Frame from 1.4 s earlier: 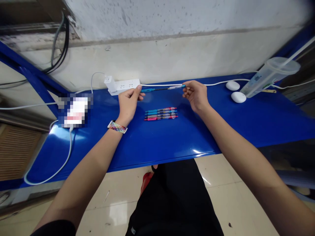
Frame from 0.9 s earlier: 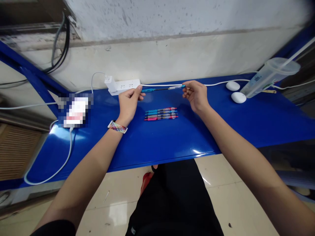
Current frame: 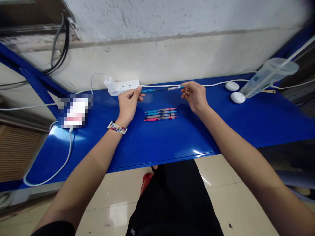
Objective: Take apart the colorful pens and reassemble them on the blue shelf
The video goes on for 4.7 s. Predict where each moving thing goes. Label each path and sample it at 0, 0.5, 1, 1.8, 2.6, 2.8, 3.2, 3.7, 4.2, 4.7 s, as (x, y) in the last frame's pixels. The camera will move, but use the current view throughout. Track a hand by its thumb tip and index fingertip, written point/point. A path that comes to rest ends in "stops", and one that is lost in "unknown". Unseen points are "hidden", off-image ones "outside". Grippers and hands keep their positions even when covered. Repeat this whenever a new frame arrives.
left hand: (141, 85)/(142, 98) (141, 84)/(142, 98) (151, 93)/(149, 103) (153, 97)/(152, 90) (152, 98)/(153, 96) (152, 98)/(152, 94) (152, 98)/(151, 94) (153, 97)/(152, 94) stops
right hand: (184, 86)/(184, 86) (184, 84)/(185, 86) (174, 90)/(176, 90) (173, 92)/(173, 92) (173, 93)/(173, 92) (175, 89)/(172, 89) (177, 86)/(171, 86) (177, 85)/(170, 87) (177, 84)/(173, 89) (178, 83)/(172, 87)

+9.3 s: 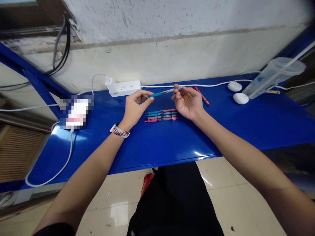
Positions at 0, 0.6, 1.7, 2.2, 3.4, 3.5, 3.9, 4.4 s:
blue-grip pen: (164, 92) (166, 91) (161, 110) (160, 114) stops
left hand: (153, 99)/(153, 96) (153, 99)/(153, 96) (153, 107)/(154, 109) (153, 103)/(154, 105) (149, 100)/(152, 105) (149, 102)/(151, 107) (149, 103)/(151, 109) (150, 105)/(153, 111)
right hand: (182, 87)/(175, 82) (183, 81)/(173, 85) (173, 107)/(170, 109) (173, 99)/(170, 99) (169, 102)/(163, 103) (169, 104)/(163, 105) (169, 110)/(162, 109) (164, 121)/(160, 124)

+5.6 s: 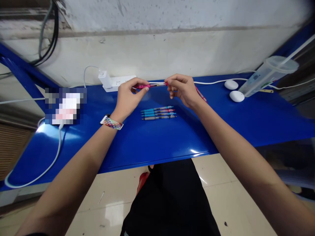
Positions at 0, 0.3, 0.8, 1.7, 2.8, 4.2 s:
pink-grip pen: (154, 85) (153, 91) (152, 94) (157, 89) (156, 85) (157, 84)
left hand: (148, 89)/(150, 86) (147, 95)/(148, 92) (147, 96)/(147, 95) (147, 89)/(145, 94) (140, 87)/(140, 88) (137, 82)/(137, 91)
right hand: (163, 80)/(167, 85) (163, 86)/(167, 89) (163, 92)/(168, 93) (165, 87)/(171, 87) (173, 81)/(176, 85) (176, 80)/(178, 81)

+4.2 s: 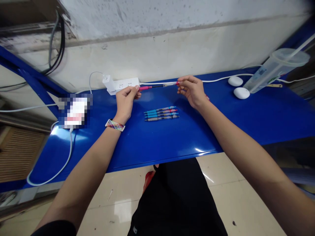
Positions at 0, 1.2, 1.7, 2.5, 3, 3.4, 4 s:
pink-grip pen: (158, 86) (158, 91) (156, 94) (158, 94) (158, 91) (158, 91) (159, 89)
left hand: (139, 84)/(139, 93) (149, 92)/(148, 87) (152, 97)/(149, 93) (152, 98)/(153, 96) (152, 96)/(152, 93) stops
right hand: (177, 81)/(180, 81) (169, 89)/(173, 88) (168, 90)/(171, 90) (168, 90)/(171, 90) (174, 83)/(167, 83) (174, 84)/(168, 81) (175, 82)/(169, 80)

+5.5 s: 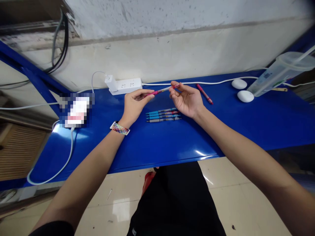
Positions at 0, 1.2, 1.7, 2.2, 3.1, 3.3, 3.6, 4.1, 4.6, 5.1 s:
pink-grip pen: (162, 90) (162, 90) (162, 90) (163, 90) (164, 90) (163, 91) (164, 90) (163, 97) (164, 107) (164, 108)
left hand: (155, 96)/(155, 92) (155, 96)/(155, 92) (154, 96)/(154, 92) (155, 96)/(155, 92) (156, 97)/(157, 93) (156, 97)/(157, 93) (156, 97)/(156, 93) (156, 99)/(157, 98) (156, 107)/(158, 108) (156, 108)/(158, 109)
right hand: (178, 82)/(170, 81) (179, 82)/(170, 81) (179, 81)/(171, 83) (179, 81)/(169, 83) (180, 80)/(171, 83) (179, 82)/(171, 84) (181, 78)/(169, 83) (170, 95)/(169, 93) (173, 105)/(170, 105) (174, 106)/(171, 107)

